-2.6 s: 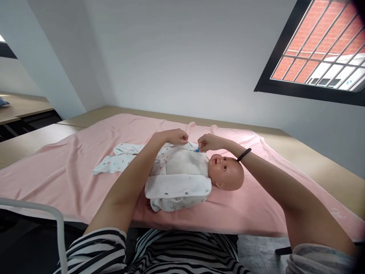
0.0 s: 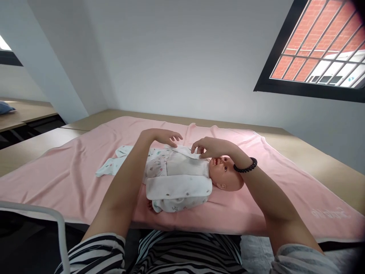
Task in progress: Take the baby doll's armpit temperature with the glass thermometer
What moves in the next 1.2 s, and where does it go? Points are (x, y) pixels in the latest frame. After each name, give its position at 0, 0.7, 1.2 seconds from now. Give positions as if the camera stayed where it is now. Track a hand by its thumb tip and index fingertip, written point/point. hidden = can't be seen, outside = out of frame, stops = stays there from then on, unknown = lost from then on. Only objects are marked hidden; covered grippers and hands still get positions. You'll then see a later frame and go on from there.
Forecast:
left hand: (176, 148)/(181, 141) (161, 160)/(161, 156) (178, 196)/(178, 184)
right hand: (203, 158)/(193, 155) (202, 169)/(196, 167) (194, 185)/(192, 191)

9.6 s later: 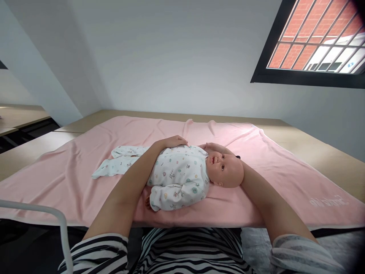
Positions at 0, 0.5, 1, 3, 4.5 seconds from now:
white printed baby garment: (178, 177) (178, 177) (178, 177) (176, 184) (176, 188)
left hand: (190, 144)/(187, 150) (190, 144)/(188, 149) (189, 144)/(191, 146) (167, 174)/(172, 161) (188, 143)/(186, 145)

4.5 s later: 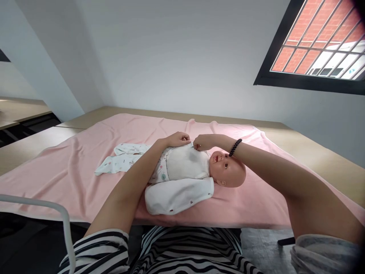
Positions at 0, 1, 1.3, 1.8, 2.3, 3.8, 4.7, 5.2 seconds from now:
glass thermometer with blue end: hidden (243, 65) (246, 76) (252, 82) (241, 94) hidden hidden (220, 145)
white printed baby garment: (177, 186) (187, 188) (187, 188) (187, 188) (187, 188) (177, 182) (178, 181) (177, 178)
left hand: (191, 143)/(188, 145) (200, 90)/(190, 80) (193, 89)/(185, 86) (197, 100)/(190, 88) (199, 105)/(195, 91) (171, 145)/(169, 143) (151, 139)/(151, 138) (157, 153)/(158, 144)
right hand: (200, 149)/(200, 152) (254, 88)/(254, 83) (264, 94)/(254, 94) (252, 102)/(251, 93) (238, 104)/(234, 100) (222, 144)/(219, 143) (222, 158)/(207, 156) (179, 208)/(175, 198)

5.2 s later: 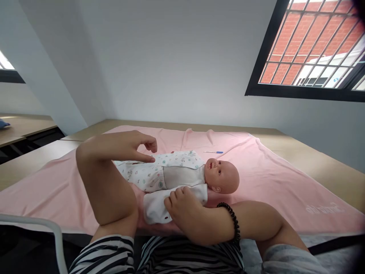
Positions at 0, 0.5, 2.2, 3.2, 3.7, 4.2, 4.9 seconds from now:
left hand: (153, 162)/(155, 154) (177, 178)/(169, 168) unknown
right hand: (175, 215)/(171, 205) (176, 162)/(181, 167) (201, 164)/(199, 167) (199, 167)/(198, 167) (198, 166)/(198, 168) stops

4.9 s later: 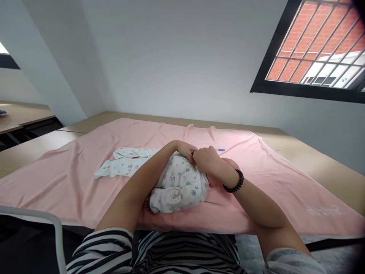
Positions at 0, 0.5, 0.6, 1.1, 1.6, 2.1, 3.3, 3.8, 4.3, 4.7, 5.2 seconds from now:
left hand: (191, 168)/(196, 166) (192, 168)/(195, 166) (192, 168)/(197, 166) (192, 168)/(198, 167) (191, 163)/(195, 164) (178, 159)/(184, 162) (180, 163)/(185, 163) (179, 164)/(183, 164) (179, 163)/(184, 163) (178, 165)/(185, 165) (177, 165)/(185, 166)
right hand: (199, 161)/(198, 165) (201, 161)/(201, 164) (202, 161)/(202, 164) (201, 160)/(202, 164) (203, 159)/(204, 165) (195, 162)/(189, 164) (185, 162)/(189, 164) (187, 161)/(187, 164) (189, 161)/(189, 165) (187, 161)/(190, 165) (191, 161)/(190, 166)

